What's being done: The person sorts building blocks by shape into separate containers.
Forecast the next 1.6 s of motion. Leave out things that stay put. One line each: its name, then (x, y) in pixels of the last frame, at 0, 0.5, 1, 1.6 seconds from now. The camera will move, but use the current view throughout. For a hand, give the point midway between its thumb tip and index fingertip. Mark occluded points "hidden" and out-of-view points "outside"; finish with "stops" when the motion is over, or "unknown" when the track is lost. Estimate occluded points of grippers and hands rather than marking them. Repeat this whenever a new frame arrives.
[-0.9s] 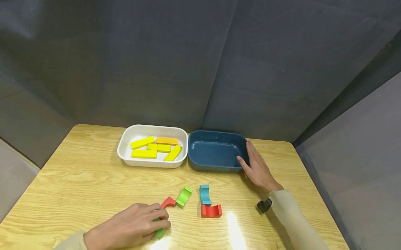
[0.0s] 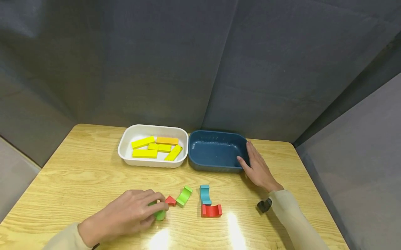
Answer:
green arch block: (159, 211) (163, 193) (179, 175) (196, 159)
left hand: (169, 209) (172, 191) (188, 174) (203, 160)

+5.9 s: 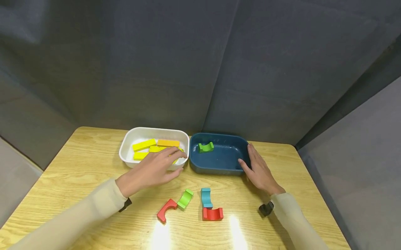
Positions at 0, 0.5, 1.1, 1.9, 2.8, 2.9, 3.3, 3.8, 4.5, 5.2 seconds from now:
red arch block: (166, 210) (166, 210) (166, 210) (167, 207) (168, 206) (168, 206) (168, 205) (170, 201) (173, 192) (180, 174)

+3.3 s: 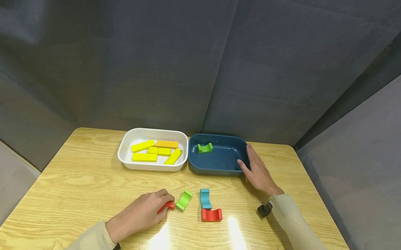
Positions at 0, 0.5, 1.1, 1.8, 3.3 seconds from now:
red arch block: (167, 206) (169, 202) (172, 193) (179, 174) (199, 148)
left hand: (177, 203) (176, 199) (178, 191) (186, 175) (209, 148)

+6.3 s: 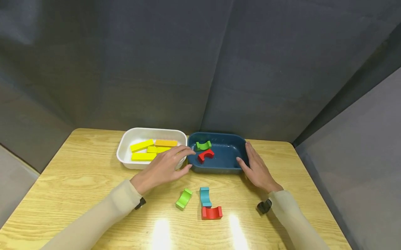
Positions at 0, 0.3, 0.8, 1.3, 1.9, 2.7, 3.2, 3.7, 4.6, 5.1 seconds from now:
lime green arch block: (184, 199) (184, 199) (184, 199) (184, 199) (184, 200) (184, 200) (184, 200) (182, 198) (189, 186) (193, 176)
left hand: (199, 159) (195, 165) (191, 178) (190, 192) (193, 197) (193, 197) (193, 198) (193, 196) (200, 186) (203, 177)

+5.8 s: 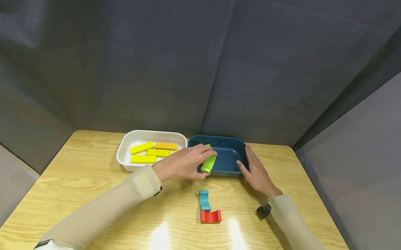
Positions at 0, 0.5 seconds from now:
lime green arch block: (209, 163) (217, 154)
left hand: (217, 165) (227, 154)

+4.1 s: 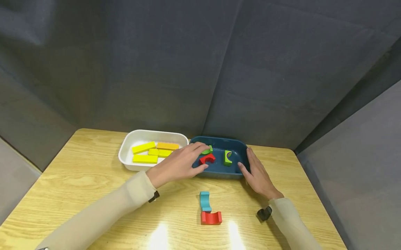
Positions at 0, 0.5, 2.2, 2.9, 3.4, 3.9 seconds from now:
left hand: (214, 157) (207, 172) (217, 198) (215, 200) (216, 198) (215, 195)

